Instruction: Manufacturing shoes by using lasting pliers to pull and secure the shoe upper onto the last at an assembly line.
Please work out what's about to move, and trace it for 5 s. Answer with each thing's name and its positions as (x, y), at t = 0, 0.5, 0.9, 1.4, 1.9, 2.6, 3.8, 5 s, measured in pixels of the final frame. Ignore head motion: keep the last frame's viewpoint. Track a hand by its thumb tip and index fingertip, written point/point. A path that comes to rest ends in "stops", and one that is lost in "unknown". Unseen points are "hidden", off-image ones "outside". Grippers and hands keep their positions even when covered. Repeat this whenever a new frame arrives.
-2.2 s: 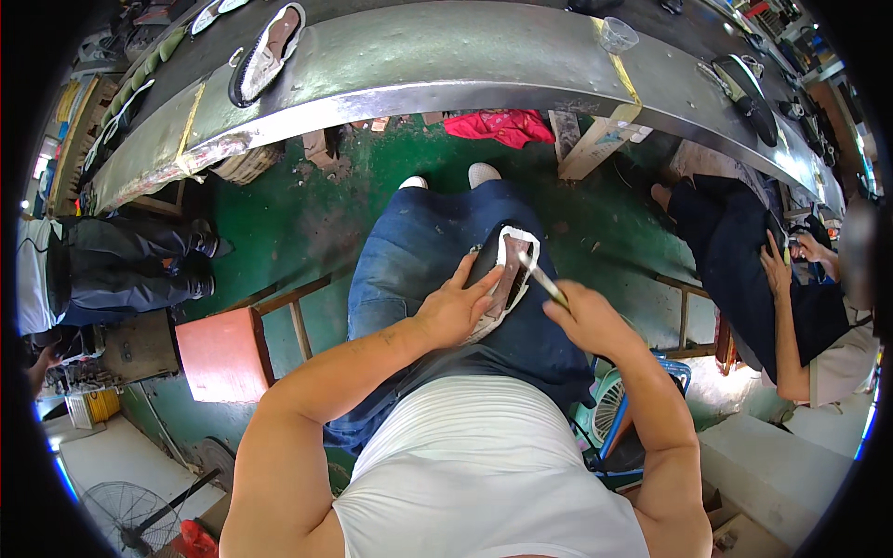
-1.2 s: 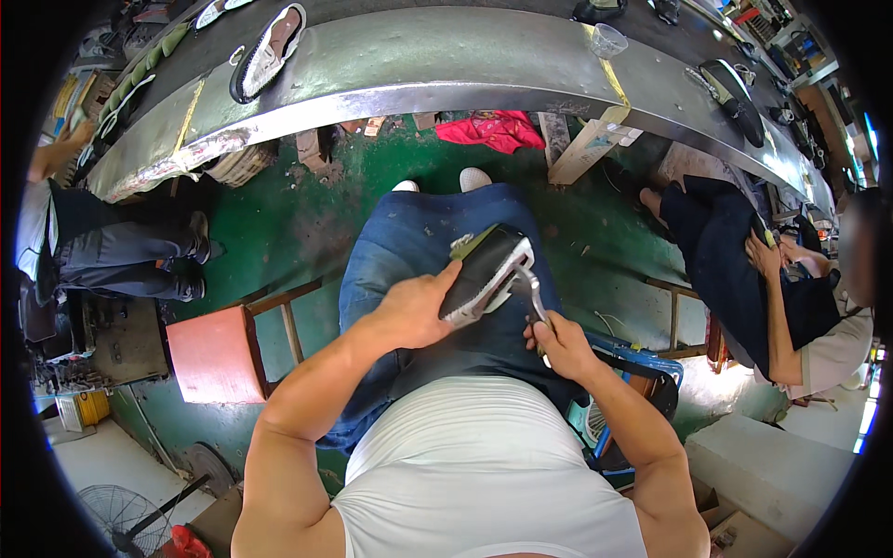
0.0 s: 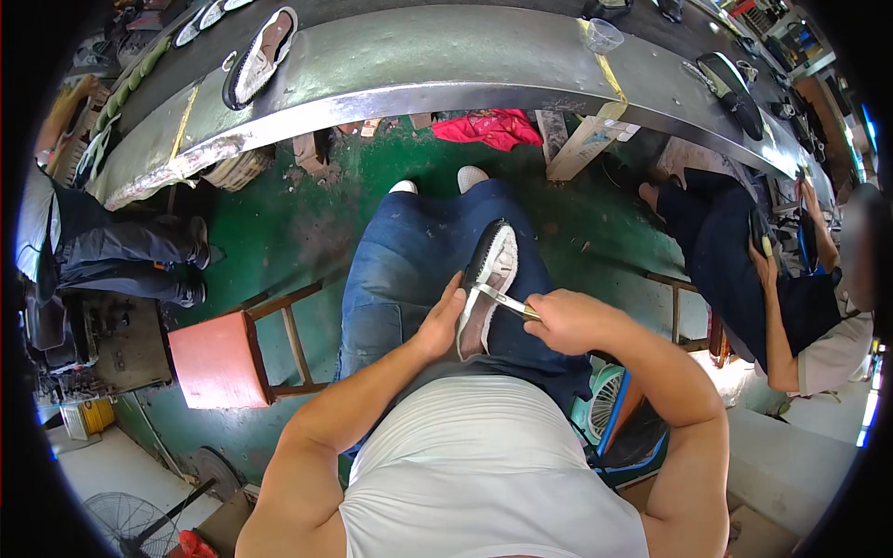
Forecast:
metal lasting pliers: (508, 303) (515, 303) (507, 303) (511, 260) (518, 280) (529, 279) (532, 272) (476, 278)
black and olive loafer on a last: (486, 287) (489, 281) (491, 274) (494, 279) (482, 278) outside outside outside
black and olive loafer on a last: (260, 57) (260, 57) (260, 57) (260, 57) (260, 57) (260, 57) (352, 197) (449, 284)
left hand: (463, 290)/(465, 274) (479, 295)/(464, 257) (474, 288)/(479, 251) (482, 298)/(478, 258) (468, 318)/(454, 267) outside (334, 128)/(325, 103) (439, 258)/(440, 224)
right hand: (530, 333)/(539, 324) (531, 318)/(533, 307) (508, 324)/(502, 327) (519, 278)/(528, 290) (528, 307)/(532, 305) (539, 295)/(526, 307) (539, 287)/(526, 301) (490, 307)/(493, 296)

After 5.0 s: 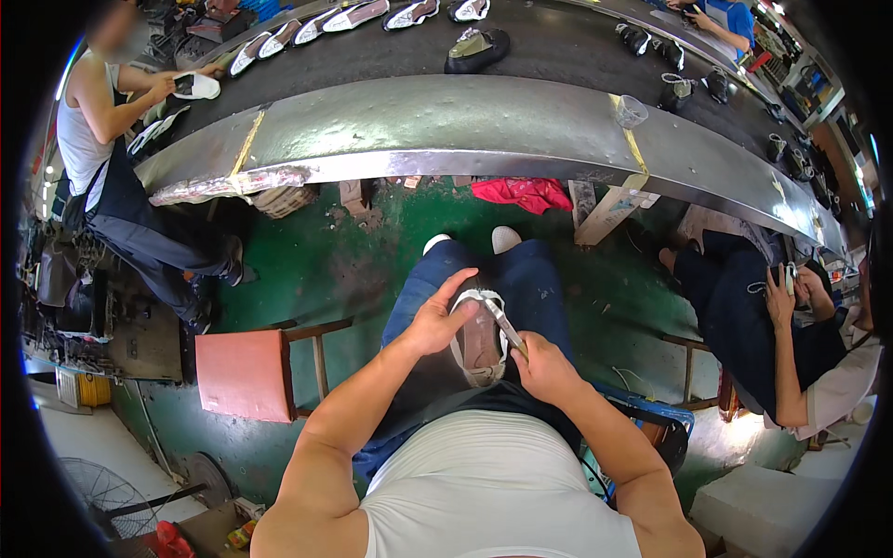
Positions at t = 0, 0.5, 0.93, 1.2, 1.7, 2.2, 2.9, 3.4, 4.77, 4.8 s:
metal lasting pliers: (505, 325) (532, 305) (535, 336) (534, 359) (532, 352) (526, 342) (533, 306) (519, 335) (537, 344) (536, 343)
black and olive loafer on a last: (477, 332) (487, 328) (497, 326) (513, 327) (519, 331) (512, 324) (515, 322) (510, 329) (503, 334) (502, 333)
left hand: (474, 304)/(477, 275) (490, 301)/(492, 271) (488, 337)/(501, 303) (494, 364)/(496, 314) (499, 353)/(497, 321) (478, 313)/(484, 313) (505, 340)/(505, 304) (492, 345)/(481, 317) (489, 317)/(486, 315) (488, 316)/(485, 317)
right hand: (515, 351)/(519, 342) (528, 342)/(529, 338) (546, 364)/(548, 353) (554, 381)/(552, 349) (564, 372)/(563, 354) (540, 363)/(545, 345) (542, 326)/(552, 329) (528, 355)/(538, 359) (545, 372)/(549, 367) (546, 371)/(550, 367)

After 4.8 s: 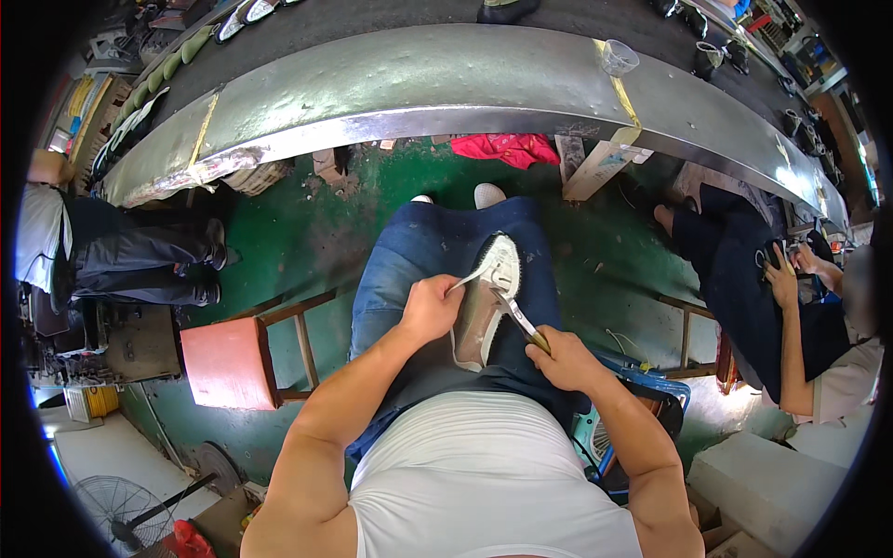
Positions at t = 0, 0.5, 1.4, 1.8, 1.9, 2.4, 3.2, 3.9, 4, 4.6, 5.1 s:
metal lasting pliers: (519, 317) (528, 311) (537, 318) (546, 299) (540, 297) (540, 298) (529, 270) (519, 335) (538, 338) (515, 348) (487, 317)
black and olive loafer on a last: (486, 301) (497, 301) (500, 298) (493, 300) (493, 301) (494, 298) (491, 304) (489, 301) (504, 302) (485, 297) (481, 294)
left hand: (465, 288)/(463, 289) (479, 288)/(479, 285) (508, 282)/(495, 271) (504, 282)/(497, 274) (504, 284)/(498, 275) (504, 288)/(495, 273) (510, 287)/(494, 278) (507, 285)/(494, 276) (516, 293)/(497, 268) (466, 325)/(457, 275) (463, 346)/(446, 275)
right hand: (530, 349)/(535, 343) (540, 337)/(546, 336) (543, 341)/(533, 345) (560, 325)/(553, 327) (560, 321)/(551, 323) (544, 317)/(548, 325) (537, 294)/(547, 301) (543, 356)/(546, 339) (550, 358)/(553, 348) (535, 368)/(543, 363) (508, 345)/(520, 345)

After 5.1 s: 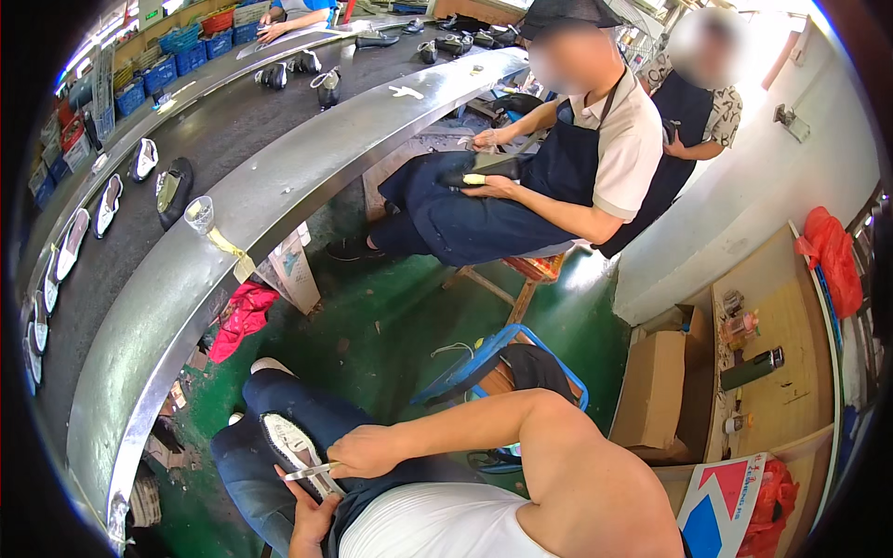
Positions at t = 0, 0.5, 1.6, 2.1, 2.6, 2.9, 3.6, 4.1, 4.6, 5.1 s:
metal lasting pliers: (310, 472) (327, 433) (343, 420) (324, 416) (306, 422) (299, 422) (286, 401) (284, 399) stops
black and olive loafer on a last: (173, 191) (173, 191) (173, 191) (173, 191) (173, 191) (173, 191) (173, 191) (202, 162) (145, 213) (145, 213)
black and olive loafer on a last: (300, 458) (300, 436) (158, 388) (149, 363) (137, 350) (107, 281) (120, 249) (120, 249) (115, 230) (111, 224)
left hand: (334, 496)/(274, 468) (303, 453)/(268, 441) (134, 408)/(151, 377) (122, 376)/(140, 348) (108, 357)/(127, 335) (85, 292)/(110, 278) (150, 223)/(131, 206) (208, 178)/(196, 186) (150, 244)/(130, 242) (106, 254)/(92, 246)
right hand: (339, 473)/(353, 461) (345, 448)/(362, 446) (359, 435)/(373, 435) (339, 429)/(356, 429) (322, 430)/(331, 412) (314, 428)/(325, 411) (296, 409)/(310, 399) (291, 408)/(308, 402) stops

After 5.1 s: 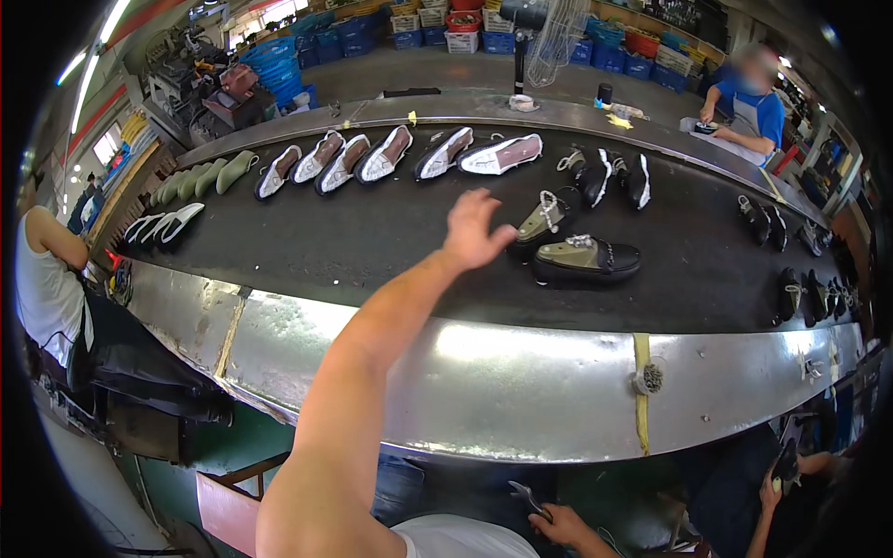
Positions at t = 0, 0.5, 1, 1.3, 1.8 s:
metal lasting pliers: (530, 501) (529, 508) (528, 516) (503, 514) (495, 543)
pair of lasted shoes with white edges and brown insoles: (364, 158) (364, 158) (365, 172) (343, 262) (309, 296)
left hand: (507, 233)/(493, 202) (324, 170)/(317, 174) (368, 190)/(345, 193) (321, 287)/(304, 293) (332, 327)/(314, 280)
right hand: (529, 517)/(535, 522) (528, 509)/(532, 508) (517, 520)/(519, 526) (506, 531)/(510, 538) outside

